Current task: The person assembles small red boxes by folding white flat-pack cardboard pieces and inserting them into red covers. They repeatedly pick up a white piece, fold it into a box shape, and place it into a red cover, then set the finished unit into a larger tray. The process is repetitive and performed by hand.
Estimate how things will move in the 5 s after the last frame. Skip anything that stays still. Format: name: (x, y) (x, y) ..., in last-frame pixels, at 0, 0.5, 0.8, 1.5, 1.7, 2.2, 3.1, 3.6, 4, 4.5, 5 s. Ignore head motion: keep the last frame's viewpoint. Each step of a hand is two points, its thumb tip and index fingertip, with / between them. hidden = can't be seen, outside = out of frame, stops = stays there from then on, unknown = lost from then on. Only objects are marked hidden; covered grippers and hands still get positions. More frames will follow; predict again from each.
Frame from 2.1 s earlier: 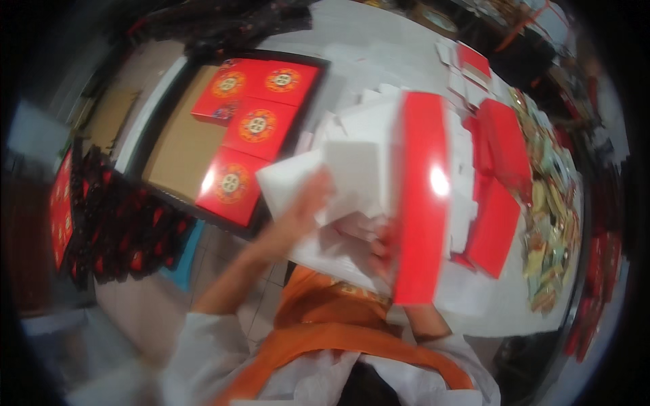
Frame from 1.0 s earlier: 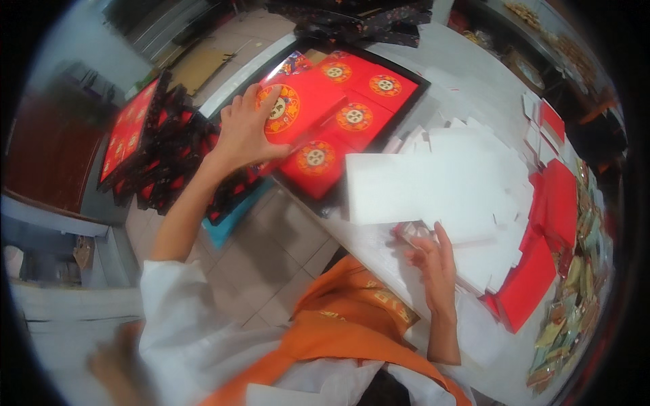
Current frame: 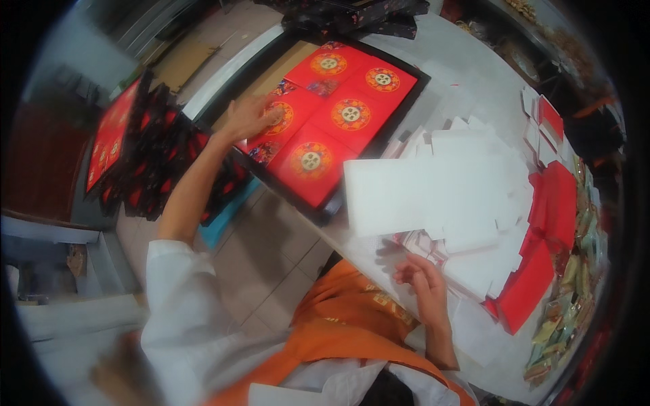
red folding box with white inside: (427, 196) (427, 196) (427, 196) (429, 196) (451, 196) (446, 219) (408, 294) (402, 304) (400, 307) (392, 312) (390, 316)
left hand: (284, 114)/(274, 96) (310, 89)/(290, 74) (304, 86)/(297, 73) (360, 211)/(356, 187) (371, 177)/(370, 150) (328, 204)/(323, 176) (402, 287)/(390, 274) (398, 297)/(390, 286) (395, 300)/(388, 290) (394, 305)/(390, 297) (396, 309)/(394, 301)
right hand: (416, 272)/(409, 254) (423, 290)/(417, 273) (422, 295)/(415, 277) (467, 256)/(473, 241) (461, 267)/(467, 256) (520, 264)/(523, 255) (451, 304)/(447, 281) (438, 302)/(431, 280) (434, 304)/(429, 282) (422, 319)/(423, 293) (415, 324)/(422, 297)

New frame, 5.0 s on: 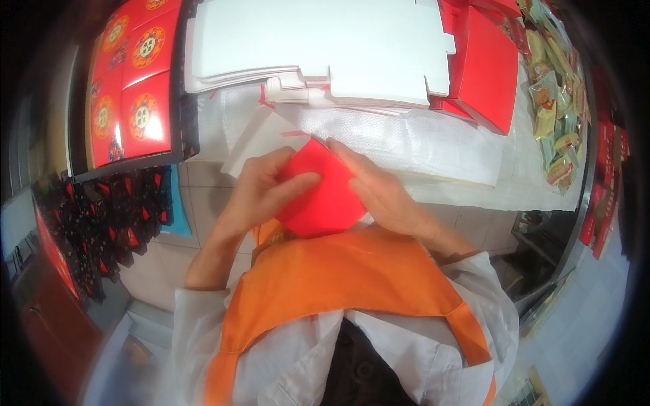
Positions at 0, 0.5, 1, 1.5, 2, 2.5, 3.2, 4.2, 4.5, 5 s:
red folding box with white inside: (317, 190) (316, 143) (331, 201) (331, 201) (334, 202) (337, 199) (265, 85) (335, 92) (339, 94) (328, 87)
yellow wrapped pastry packet: hidden hidden hidden hidden hidden hidden (533, 101) (345, 28) (362, 32) (336, 27)
left hand: (313, 179)/(308, 170) (250, 119)/(213, 95) (288, 177)/(284, 155) (302, 170)/(285, 156) (298, 168)/(296, 163) (312, 181)/(298, 183) (219, 109)/(201, 70) (293, 114)/(271, 113) (288, 112)/(273, 110) (285, 114)/(268, 115)
right hand: (353, 182)/(337, 144) (362, 160)/(381, 98) (375, 159)/(359, 152) (372, 159)/(377, 148) (370, 160)/(363, 160) (361, 170)/(355, 174) (525, 108)/(548, 95) (340, 7)/outside (371, 6)/(379, 16) (397, 31)/(378, 21)

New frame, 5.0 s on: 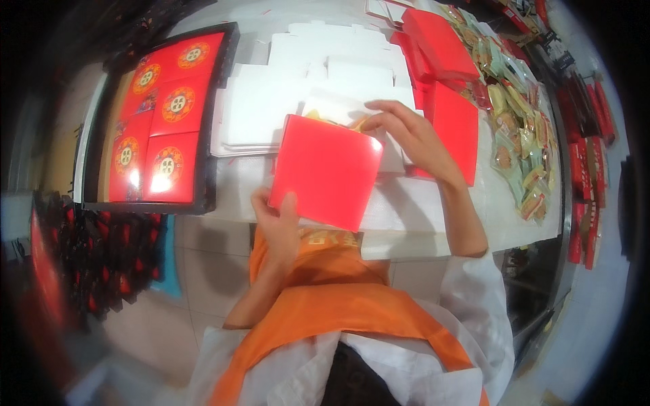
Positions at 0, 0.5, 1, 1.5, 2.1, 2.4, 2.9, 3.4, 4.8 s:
red folding box with white inside: (326, 172) (329, 258) (322, 266) (326, 255) (327, 254) (325, 254) (324, 253) (327, 253) (95, 120)
yellow wrapped pastry packet: (335, 122) (326, 221) (330, 254) (333, 243) hidden hidden hidden hidden hidden
left hand: (291, 194)/(275, 195) (300, 282)/(289, 258) (294, 261)/(292, 246) (305, 244)/(280, 218) (301, 240)/(303, 235) (298, 242)/(300, 237) (300, 244)/(294, 234) (299, 245)/(298, 246) (113, 138)/(93, 113)
right hand: (381, 124)/(367, 115) (369, 228)/(366, 215) (357, 248)/(358, 250) (364, 231)/(368, 207) (355, 231)/(351, 227) (354, 230)/(345, 230) (354, 231)/(343, 233) (352, 238)/(340, 240) (331, 125)/(327, 107)

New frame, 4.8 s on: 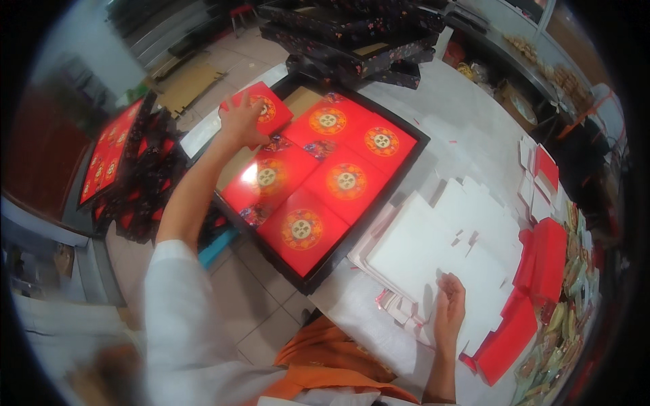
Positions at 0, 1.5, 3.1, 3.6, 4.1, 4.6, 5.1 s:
red folding box with white inside: (259, 110) (274, 107) (293, 83) stops
red folding box with white inside: (442, 266) (442, 266) (442, 266) (432, 253) (436, 251) (426, 223) (406, 316)
left hand: (263, 140)/(260, 100) (278, 129)/(263, 129) (331, 165)/(331, 143) (384, 228)/(386, 208) (401, 203)/(397, 193) (352, 217)/(357, 181) (359, 350)/(390, 285)
right hand: (443, 294)/(449, 276) (436, 296)/(435, 283) (476, 298)/(489, 284) (468, 300)/(484, 286) (469, 299)/(485, 287) (505, 315)/(527, 304) (468, 336)/(478, 317)

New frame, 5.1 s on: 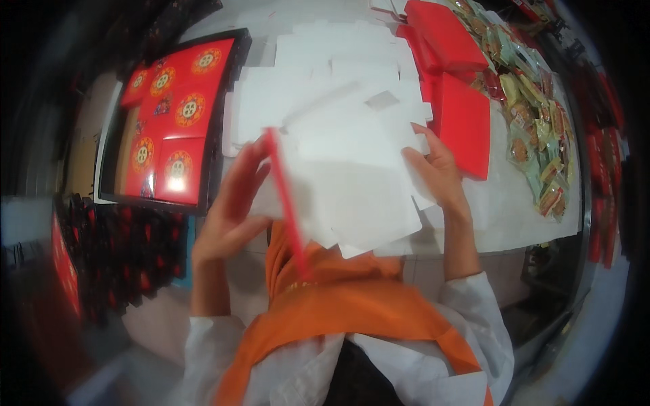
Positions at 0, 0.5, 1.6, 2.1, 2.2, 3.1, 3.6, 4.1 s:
red folding box with white inside: (345, 178) (334, 219) (336, 224) (336, 230) (334, 225) (336, 224) (342, 252) (341, 252)
left hand: (271, 226)/(249, 147) (321, 207)/(313, 196) (330, 209)/(324, 206) (331, 212)/(326, 207) (331, 203)/(327, 200) (310, 217)/(281, 185) (306, 227)/(299, 221) (314, 221)/(313, 219)
right hand: (406, 151)/(404, 129) (373, 188)/(356, 179) (358, 209)/(348, 181) (359, 219)/(346, 189) (359, 217)/(347, 182) (370, 204)/(371, 169) (377, 211)/(375, 208) (369, 211)/(363, 209)

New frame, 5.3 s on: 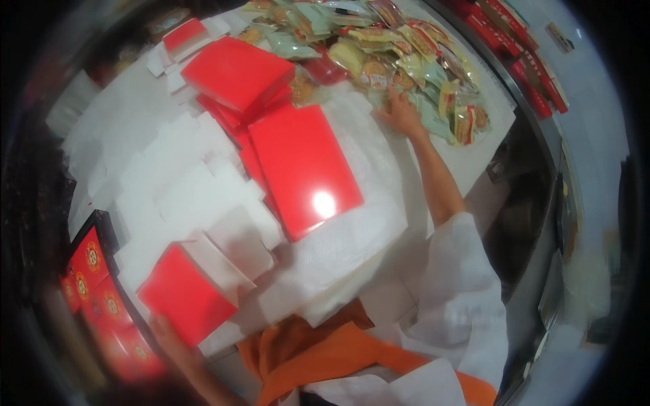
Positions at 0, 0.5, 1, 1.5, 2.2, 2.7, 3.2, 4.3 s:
red folding box with white inside: (187, 294) (197, 256) (199, 291) (200, 283) (205, 278) (272, 327) (285, 347) (281, 345)
pale green wrapped pastry packet: (414, 107) (433, 112) (231, 217) (227, 231) (241, 269) (250, 291) (271, 331) hidden
left hand: (167, 321)/(155, 308) (168, 287)/(151, 272) (179, 320)/(151, 303) (173, 308)/(158, 289) (182, 308)/(167, 290) (256, 357)/(235, 332) (249, 344)/(253, 340) (251, 336)/(254, 337)
right hand: (375, 111)/(390, 83) (447, 105)/(429, 92) (242, 230)/(243, 181) (244, 232)/(239, 206) (255, 268)/(244, 252) (288, 282)/(271, 272) (292, 316)/(289, 317) (292, 312)/(291, 313)

